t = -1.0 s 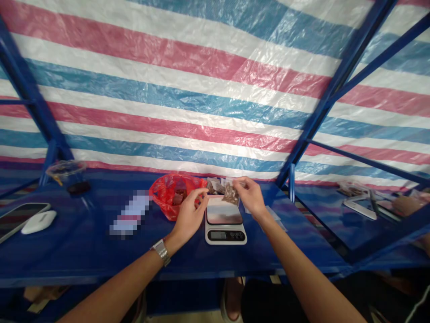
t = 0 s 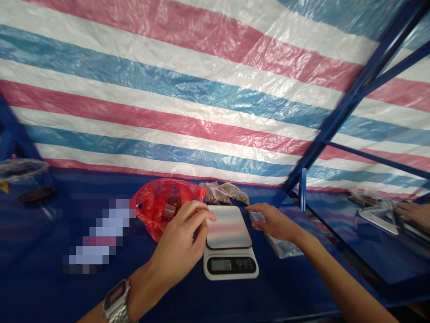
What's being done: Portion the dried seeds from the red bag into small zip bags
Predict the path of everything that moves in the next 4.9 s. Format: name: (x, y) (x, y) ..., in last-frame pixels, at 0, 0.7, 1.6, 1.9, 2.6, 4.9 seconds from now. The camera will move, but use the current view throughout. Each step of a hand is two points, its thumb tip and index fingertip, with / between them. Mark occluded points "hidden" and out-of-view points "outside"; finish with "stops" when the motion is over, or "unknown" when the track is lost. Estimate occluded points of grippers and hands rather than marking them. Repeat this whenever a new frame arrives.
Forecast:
small zip bag of seeds: (263, 223) (213, 229) (141, 212) (142, 213) (163, 205) (165, 209)
small clear plastic scoop cup: (169, 211) (169, 211) (169, 211) (170, 210) (191, 204) (188, 212)
left hand: (204, 221)/(216, 224) (217, 251)/(206, 210) (156, 212)/(151, 214) (151, 211)/(142, 213) (167, 207)/(161, 201) (174, 211)/(171, 204)
right hand: (254, 223)/(245, 210) (212, 231)/(215, 211) (177, 209)/(173, 210) (164, 218)/(161, 213) (196, 200)/(192, 200) (190, 214)/(185, 210)

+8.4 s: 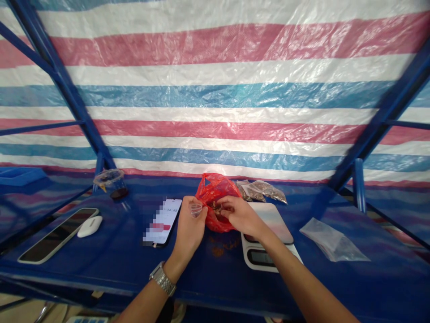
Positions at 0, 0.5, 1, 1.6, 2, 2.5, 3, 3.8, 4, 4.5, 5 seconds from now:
small zip bag of seeds: (196, 210) (205, 207) (207, 210) (196, 210) (206, 223) (197, 214) (200, 214) (206, 213) (204, 213) (199, 211) (196, 216)
small clear plastic scoop cup: (221, 210) (213, 203) (212, 205) (223, 203) (224, 212) (220, 214) (221, 211) (208, 206) (209, 204) (211, 198) (228, 208)
left hand: (205, 206)/(199, 204) (211, 210)/(210, 200) (213, 209)/(212, 200) (204, 202)/(197, 205) (215, 224)/(207, 221) (203, 216)/(200, 209) unknown
right hand: (222, 212)/(213, 208) (215, 207)/(204, 201) (219, 209)/(198, 204) (232, 206)/(214, 203) (233, 215)/(219, 211) (226, 220)/(213, 216) (226, 220)/(212, 212) (215, 216)/(195, 209) unknown

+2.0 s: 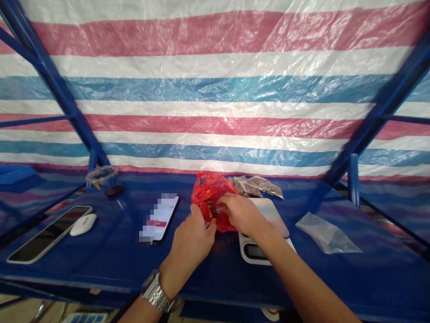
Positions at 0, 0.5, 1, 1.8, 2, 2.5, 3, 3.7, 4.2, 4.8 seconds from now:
small zip bag of seeds: (203, 219) (194, 211) (197, 210) (202, 209) (201, 209) (196, 207) (193, 213) (194, 220) (196, 207) (201, 217)
small clear plastic scoop cup: (220, 208) (217, 210) (218, 207) (204, 202) (205, 200) (207, 194) (225, 204) (223, 200) (223, 192) (225, 195)
red plastic bag of dried seeds: (214, 199) (214, 199) (214, 199) (214, 199) (214, 199) (214, 199) (214, 199) (222, 200) (220, 192) (222, 193)
left hand: (211, 220)/(203, 217) (200, 213)/(197, 206) unknown
right hand: (230, 211)/(216, 208) (223, 216)/(210, 212) (223, 215)/(209, 208) (211, 212)/(191, 205) unknown

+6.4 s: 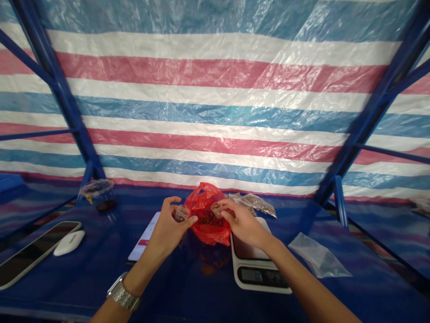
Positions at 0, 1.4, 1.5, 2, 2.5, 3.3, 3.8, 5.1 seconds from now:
small zip bag of seeds: (181, 217) (199, 216) (196, 216) (206, 224) (227, 225) (237, 233) (251, 227) (256, 235)
small clear plastic scoop cup: (217, 210) (211, 205) (214, 202) hidden hidden hidden hidden hidden
left hand: (198, 215)/(182, 202) (207, 215)/(204, 201) (205, 212)/(202, 198) (199, 206)/(207, 194) (224, 212)/(227, 209) (234, 220)/(236, 229) (237, 228)/(238, 220) (227, 238)/(232, 233)
right hand: (223, 212)/(215, 207) (215, 209)/(207, 201) (215, 209)/(211, 199) (208, 210)/(202, 206) (232, 210)/(225, 213) (239, 215)/(236, 223) (253, 212)/(248, 216) (269, 207)/(262, 206)

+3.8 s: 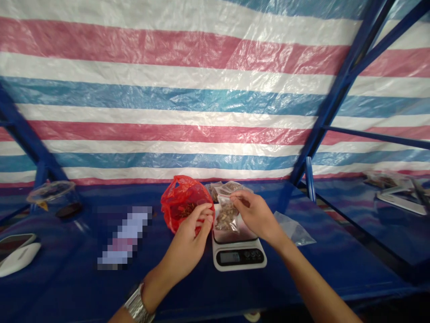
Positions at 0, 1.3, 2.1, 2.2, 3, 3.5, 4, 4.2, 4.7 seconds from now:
small zip bag of seeds: (226, 214) (231, 221) (231, 221) (231, 221) (194, 209) (190, 215) (192, 213) (193, 209) (220, 211)
left hand: (212, 217)/(215, 209) (203, 228)/(209, 222) (211, 237)/(219, 231) (216, 243)/(225, 235) unknown
right hand: (229, 199)/(225, 203) (245, 192)/(239, 192) (240, 202)/(237, 205) (240, 203)/(238, 205) (193, 195)/(189, 195) (188, 199)/(182, 202) (192, 199)/(185, 199) (192, 198)/(190, 195) (227, 199)/(226, 200)

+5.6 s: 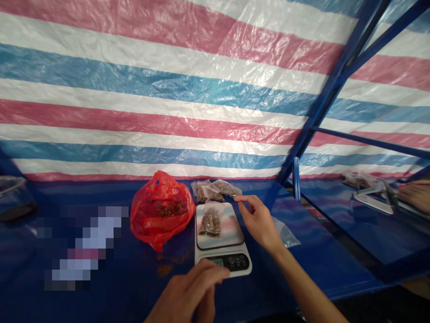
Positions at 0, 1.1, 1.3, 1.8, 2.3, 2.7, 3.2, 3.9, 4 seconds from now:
small zip bag of seeds: (210, 221) (208, 223) (202, 227) (196, 228) (202, 229) (200, 227) (243, 195) stops
right hand: (240, 201)/(234, 199) (218, 202)/(216, 206) (209, 209)/(207, 208) (204, 207)/(207, 201) (204, 213)/(207, 198) (198, 215)/(200, 203) (243, 187)/(245, 186) (263, 227)/(255, 220) (262, 223)/(253, 216)

